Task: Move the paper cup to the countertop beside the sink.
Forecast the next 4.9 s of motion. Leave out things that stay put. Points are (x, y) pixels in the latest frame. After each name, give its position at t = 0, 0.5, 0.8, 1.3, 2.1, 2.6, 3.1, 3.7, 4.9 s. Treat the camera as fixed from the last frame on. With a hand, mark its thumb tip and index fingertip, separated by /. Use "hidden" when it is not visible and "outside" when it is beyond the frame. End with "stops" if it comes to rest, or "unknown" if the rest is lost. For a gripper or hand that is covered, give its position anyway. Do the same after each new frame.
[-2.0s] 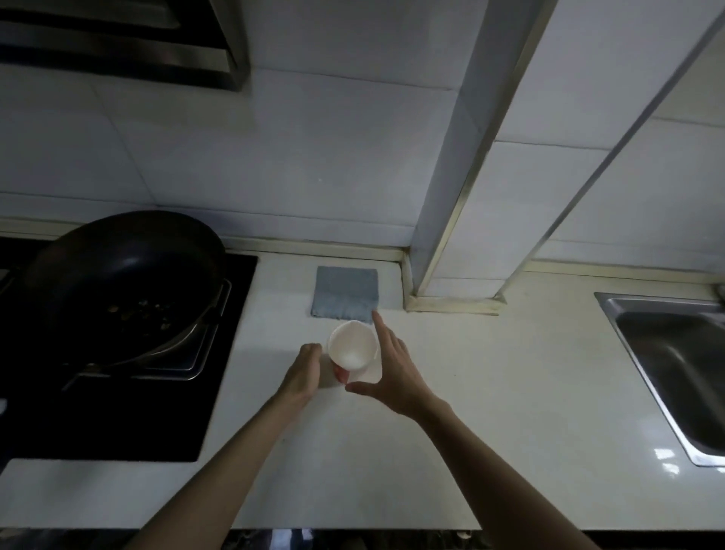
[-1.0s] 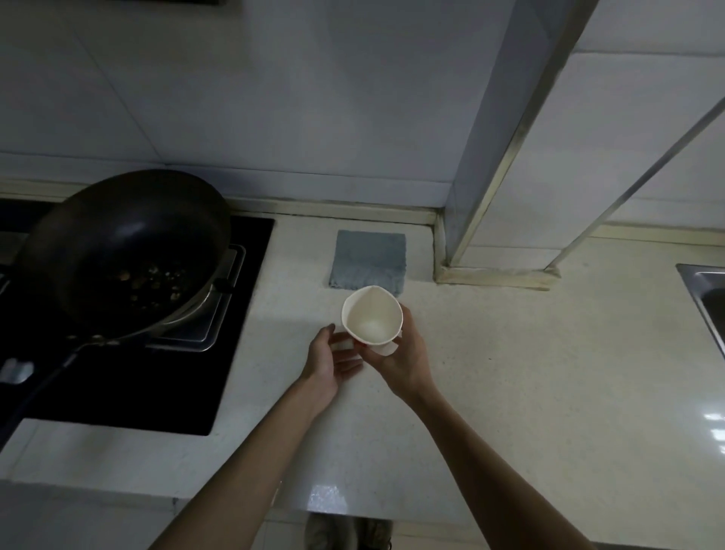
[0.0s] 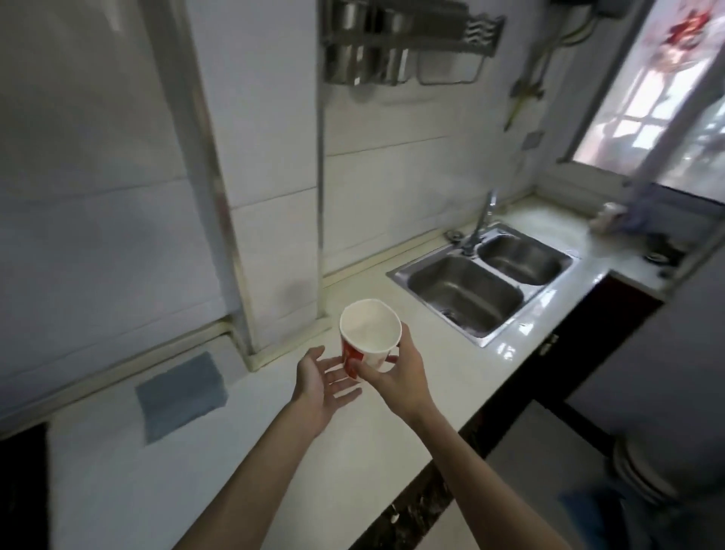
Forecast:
red and white paper cup: (368, 337) (548, 307) (623, 284) (673, 253) (707, 217) (720, 212) (682, 208) (628, 220) (602, 233)
left hand: (323, 350)/(346, 362) (493, 310)/(511, 330) (567, 287)/(581, 308) (613, 258)/(628, 278) (656, 223)/(668, 240) (668, 218)/(681, 233) (637, 220)/(647, 232) (595, 231)/(605, 238) (581, 234)/(588, 243)
right hand: (351, 362)/(380, 318) (523, 323)/(562, 290) (598, 297)/(635, 270) (647, 261)/(685, 239) (680, 228)/(720, 209) (700, 218)/outside (664, 216)/(688, 202) (615, 225)/(631, 220) (594, 238)/(606, 234)

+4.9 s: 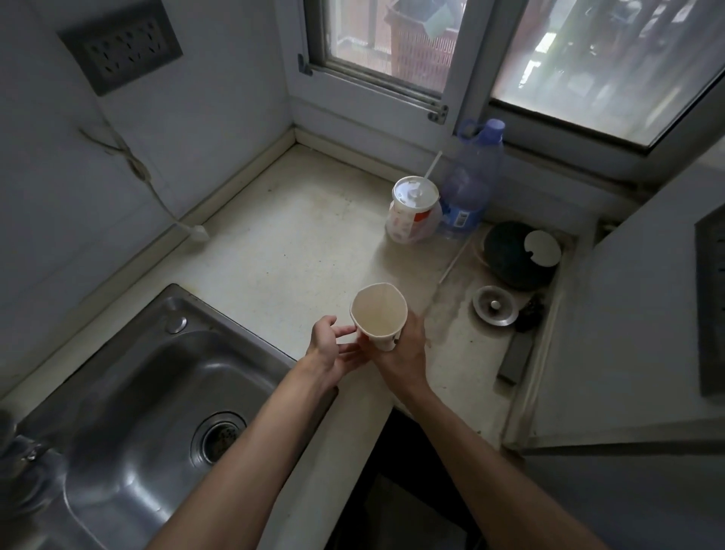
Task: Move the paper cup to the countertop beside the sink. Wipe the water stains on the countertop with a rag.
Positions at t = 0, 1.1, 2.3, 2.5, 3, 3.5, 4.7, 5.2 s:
red and white paper cup: (378, 315) (373, 330) (373, 330) hidden hidden hidden hidden hidden
left hand: (335, 320)/(360, 331) (350, 304)/(290, 220) unknown
right hand: (358, 339)/(393, 306) (394, 340)/(427, 256) unknown

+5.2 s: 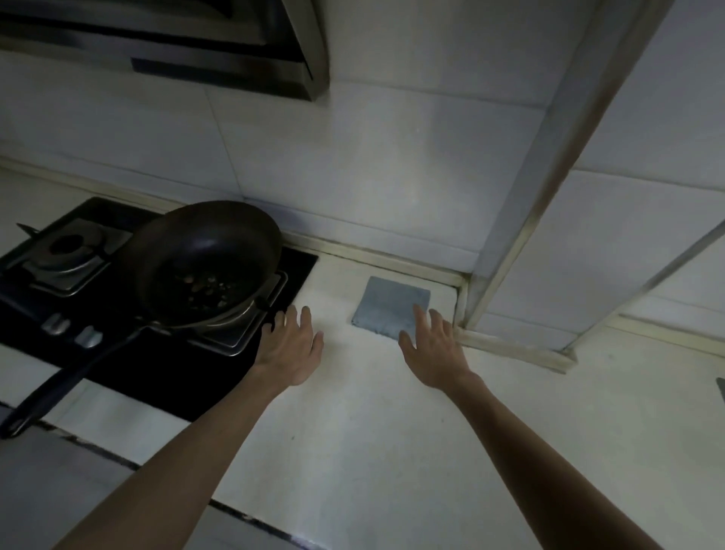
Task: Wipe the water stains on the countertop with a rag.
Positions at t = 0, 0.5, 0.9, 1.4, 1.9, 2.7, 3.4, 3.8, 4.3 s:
blue-gray square rag: (391, 308) (391, 308) (390, 307) (383, 316) (395, 407) (369, 405) (408, 372) (428, 445) (397, 368)
left hand: (318, 333)/(303, 307) (315, 347)/(311, 318) (311, 359)/(310, 329) stops
right hand: (400, 330)/(417, 303) (380, 337)/(394, 310) (376, 300)/(387, 279) (357, 314)/(374, 290) (365, 408)/(383, 373) (338, 398)/(353, 366) (376, 359)/(398, 331) (398, 431)/(418, 400) (366, 356)/(386, 328)

